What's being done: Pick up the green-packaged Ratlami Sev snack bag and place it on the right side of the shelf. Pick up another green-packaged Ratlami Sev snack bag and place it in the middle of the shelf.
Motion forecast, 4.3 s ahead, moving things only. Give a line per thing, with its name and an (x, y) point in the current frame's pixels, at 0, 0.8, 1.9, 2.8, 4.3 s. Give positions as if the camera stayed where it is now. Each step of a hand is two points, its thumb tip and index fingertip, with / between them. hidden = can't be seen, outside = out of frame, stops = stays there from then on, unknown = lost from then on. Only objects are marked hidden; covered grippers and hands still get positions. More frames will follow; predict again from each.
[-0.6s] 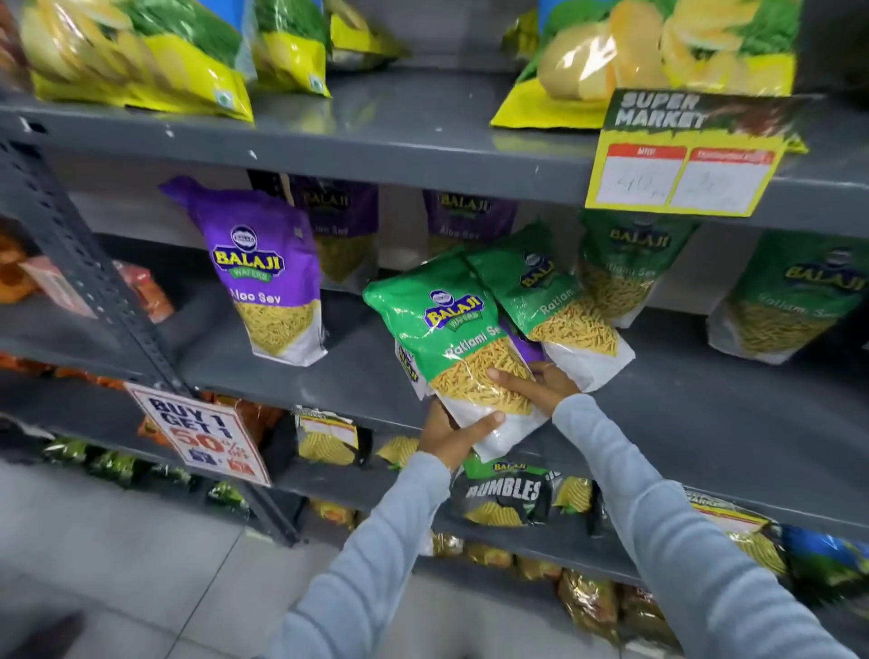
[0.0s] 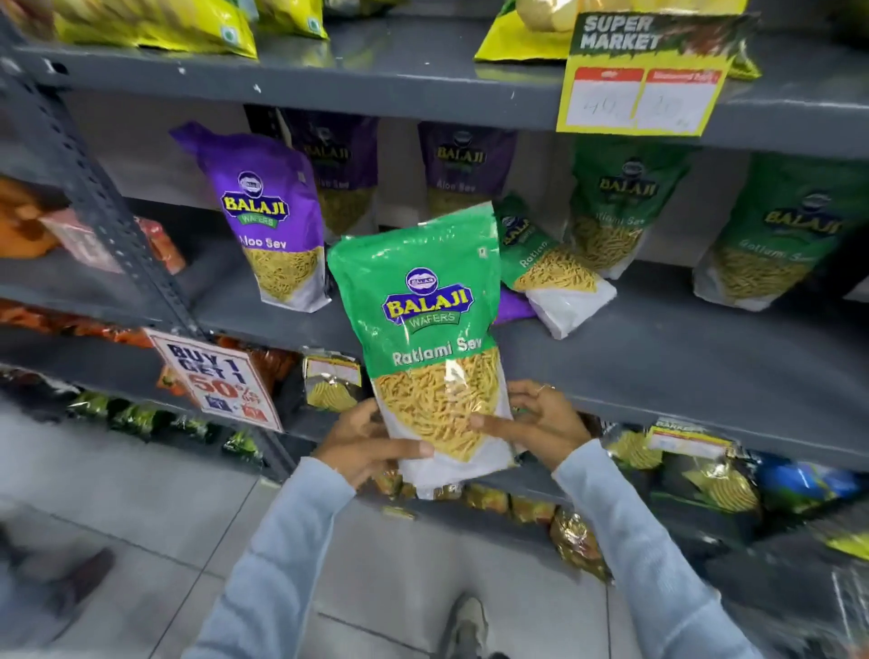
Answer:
green Ratlami Sev bag: (429, 347) (597, 365) (844, 315) (829, 326) (829, 326)
green Ratlami Sev bag: (540, 268) (540, 268) (540, 268) (559, 236) (672, 264)
left hand: (429, 460)/(424, 411) (557, 482)/(538, 409) (779, 374)/(770, 337) (556, 292)/(544, 311) (597, 356)/(604, 308)
right hand: (473, 424)/(489, 397) (585, 502)/(624, 444) (813, 371)/(852, 360) (574, 257)/(587, 261) (639, 360)/(675, 312)

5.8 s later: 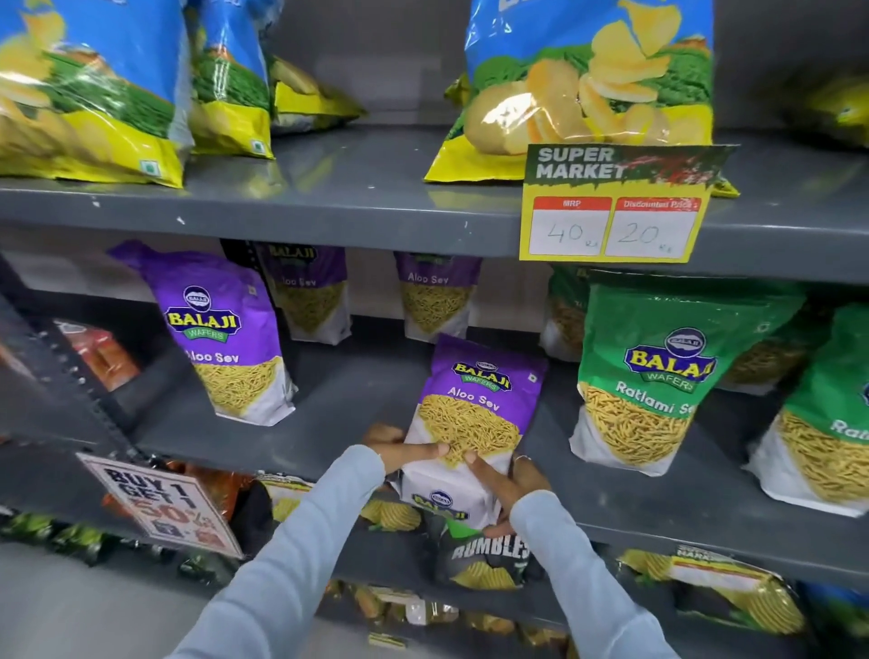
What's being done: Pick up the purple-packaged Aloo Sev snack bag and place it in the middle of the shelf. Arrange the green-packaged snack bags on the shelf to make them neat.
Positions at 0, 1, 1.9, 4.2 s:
green Ratlami Sev bag: (828, 419) (828, 419) hidden (866, 406)
green Ratlami Sev bag: (657, 375) (657, 375) (657, 375) (622, 380)
purple Aloo Sev bag: (470, 425) (463, 369) (409, 351) (404, 352)
left hand: (450, 452)/(426, 457) (435, 459)/(419, 431) (391, 442)/(373, 404) (631, 484)/(561, 430)
right hand: (463, 451)/(490, 468) (471, 472)/(485, 423) (420, 442)/(445, 405) (752, 462)/outside

